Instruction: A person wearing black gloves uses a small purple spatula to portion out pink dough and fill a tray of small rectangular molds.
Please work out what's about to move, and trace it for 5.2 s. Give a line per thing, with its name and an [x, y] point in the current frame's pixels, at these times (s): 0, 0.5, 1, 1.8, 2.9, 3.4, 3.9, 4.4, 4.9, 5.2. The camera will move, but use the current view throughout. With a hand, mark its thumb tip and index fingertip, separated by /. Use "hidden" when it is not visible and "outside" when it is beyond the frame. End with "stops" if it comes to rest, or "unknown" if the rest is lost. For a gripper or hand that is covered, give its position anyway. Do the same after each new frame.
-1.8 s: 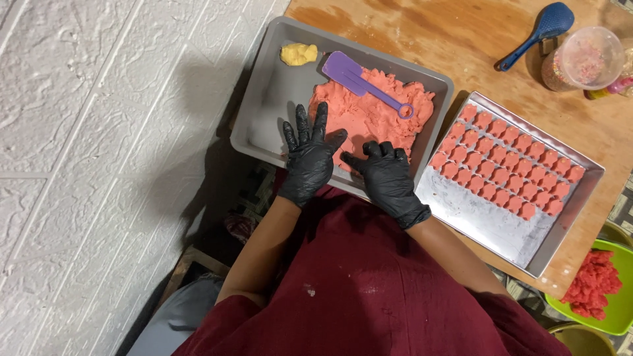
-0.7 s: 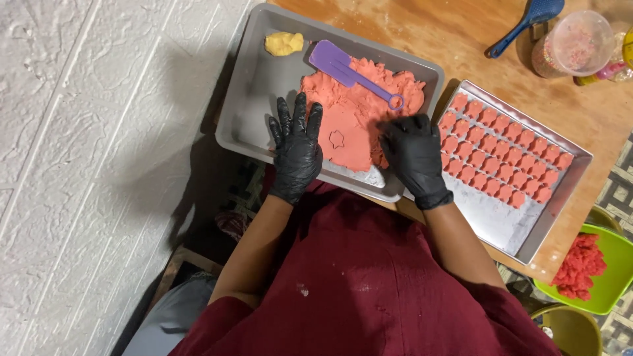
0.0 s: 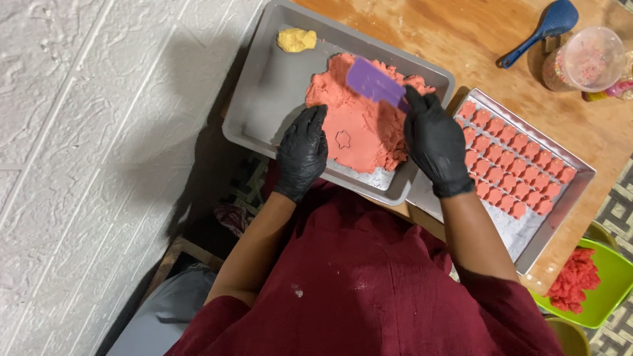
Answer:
purple spatula: [392, 93] [396, 158] [380, 162] [383, 169] [368, 162] [391, 182] [393, 152] [407, 165] [405, 155] [408, 167]
left hand: [322, 133]/[324, 107] [333, 144]/[339, 119] [331, 157]/[347, 114] [351, 172]/[358, 102] [317, 131]/[322, 97] [318, 131]/[325, 100] [339, 145]/[341, 97] [341, 153]/[347, 122] [341, 148]/[351, 127] [339, 148]/[350, 124]
right hand: [410, 115]/[408, 83] [400, 169]/[403, 141] [387, 174]/[380, 150] [374, 180]/[376, 161] [365, 166]/[346, 145] [377, 187]/[359, 165] [359, 151]/[388, 145] [371, 160]/[367, 138] [369, 154]/[355, 137] [381, 160]/[366, 149]

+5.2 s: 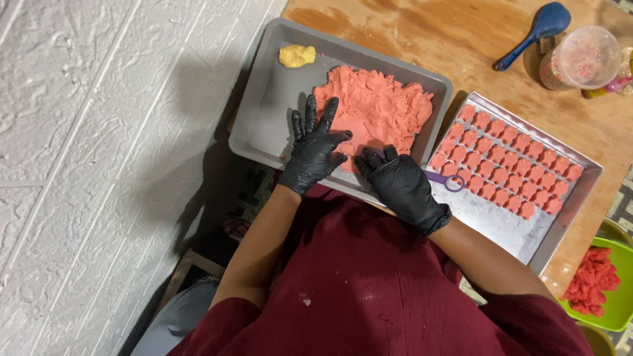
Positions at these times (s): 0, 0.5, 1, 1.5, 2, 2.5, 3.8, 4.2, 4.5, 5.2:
purple spatula: [411, 172] [389, 156] [415, 167] [407, 169] [392, 154] [386, 167] [387, 146] [385, 159] [405, 162] [390, 145]
left hand: [343, 156]/[352, 133] [324, 138]/[334, 113] [344, 158]/[350, 124] [365, 160]/[368, 110] [347, 161]/[340, 104] [321, 139]/[321, 104] [312, 143]/[319, 108] [312, 144]/[320, 108] stops
right hand: [385, 166]/[369, 156] [356, 163]/[337, 141] [389, 155]/[384, 130] [383, 148]/[376, 134] [373, 149]/[364, 127] [360, 162]/[347, 148] [359, 136]/[358, 110] [347, 156]/[353, 141] [366, 156]/[376, 133] [372, 130]/[378, 108]

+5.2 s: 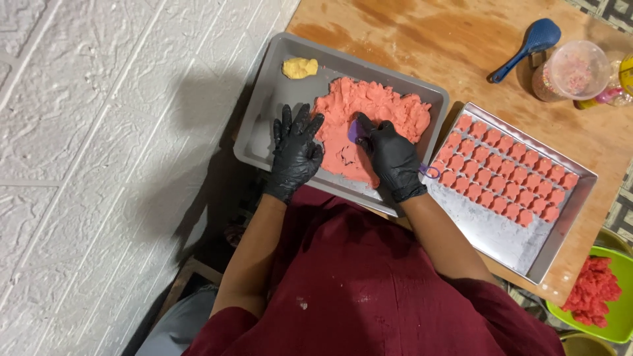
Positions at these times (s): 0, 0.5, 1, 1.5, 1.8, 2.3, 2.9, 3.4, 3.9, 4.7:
purple spatula: [390, 150] [390, 163] [392, 147] [391, 169] [421, 165] [413, 171] [413, 172] [395, 167] [393, 174] [404, 166]
left hand: [319, 150]/[323, 116] [319, 147]/[322, 116] [320, 147]/[320, 116] [323, 145]/[321, 115] [332, 152]/[326, 118] [365, 166]/[359, 110] [370, 163]/[364, 100] [345, 163]/[337, 95] [305, 132]/[289, 101] [301, 133]/[289, 105]
right hand: [372, 136]/[377, 114] [355, 155]/[368, 146] [362, 139]/[368, 111] [354, 159]/[360, 151] [391, 157]/[404, 152] [384, 155]/[388, 131] [384, 154]/[383, 136] [367, 156]/[366, 135] [357, 181]/[354, 172] [375, 178]/[372, 169]

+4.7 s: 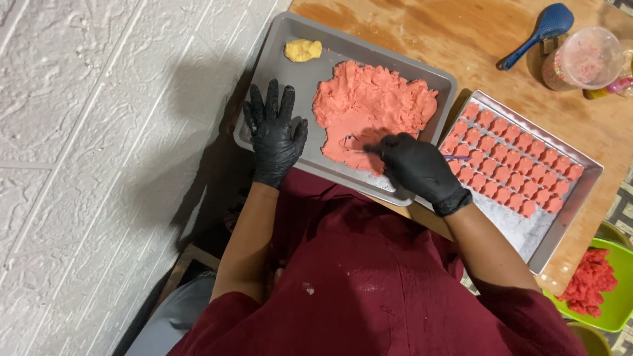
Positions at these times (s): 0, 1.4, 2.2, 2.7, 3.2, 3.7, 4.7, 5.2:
purple spatula: [410, 154] [399, 145] [387, 151] [392, 142] [405, 139] [402, 147] stops
right hand: [380, 166]/[377, 157] [371, 141]/[370, 127] [364, 147]/[358, 126] [368, 129]/[370, 116] [378, 131]/[378, 113] [367, 139]/[368, 117] [364, 145]/[362, 125] [364, 145]/[360, 127]

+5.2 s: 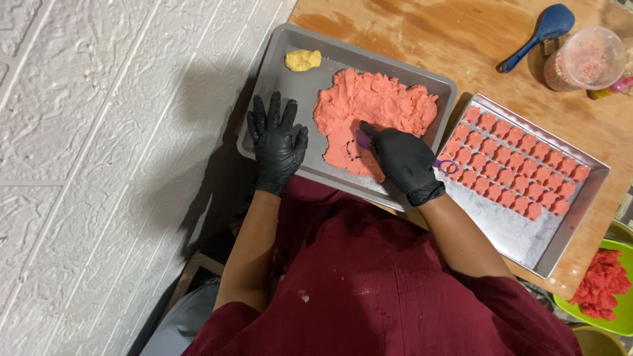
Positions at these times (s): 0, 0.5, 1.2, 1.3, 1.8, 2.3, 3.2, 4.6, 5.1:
purple spatula: [403, 152] [400, 146] [398, 149] [399, 151] [417, 141] [408, 143] [425, 153] [426, 160] [429, 166]
left hand: [306, 127]/[296, 103] [306, 128]/[296, 104] [341, 161]/[347, 131] [349, 160]/[356, 132] [353, 151]/[353, 132] [349, 138]/[350, 129] [337, 134]/[336, 129] [364, 155]/[351, 128] [356, 157]/[347, 134]
right hand: [365, 153]/[361, 135] [360, 146]/[356, 129] [364, 154]/[353, 139] [369, 157]/[358, 142] [386, 137]/[375, 114] [388, 144]/[384, 131] [405, 132]/[409, 121] [394, 144]/[404, 121] [385, 149]/[388, 135]

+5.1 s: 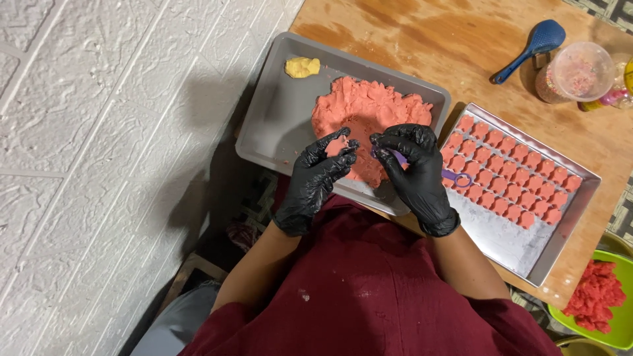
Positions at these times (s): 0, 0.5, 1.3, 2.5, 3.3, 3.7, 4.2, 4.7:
purple spatula: [417, 165] [416, 168] [416, 165] [418, 157] [413, 160] [386, 159] [377, 171] [393, 139]
left hand: [348, 156]/[340, 134] [357, 165]/[347, 140] [360, 166]/[349, 140] [335, 160]/[332, 135] [347, 153]/[343, 126] [342, 140]/[337, 119] [347, 143]/[340, 120] [349, 149]/[339, 120]
right hand: [375, 148]/[378, 134] [381, 151]/[387, 151] [372, 158]/[380, 142] [443, 89]/[448, 83] [414, 171]/[421, 159] [385, 167]/[383, 160] [372, 176]/[371, 158] [386, 150]/[392, 143]

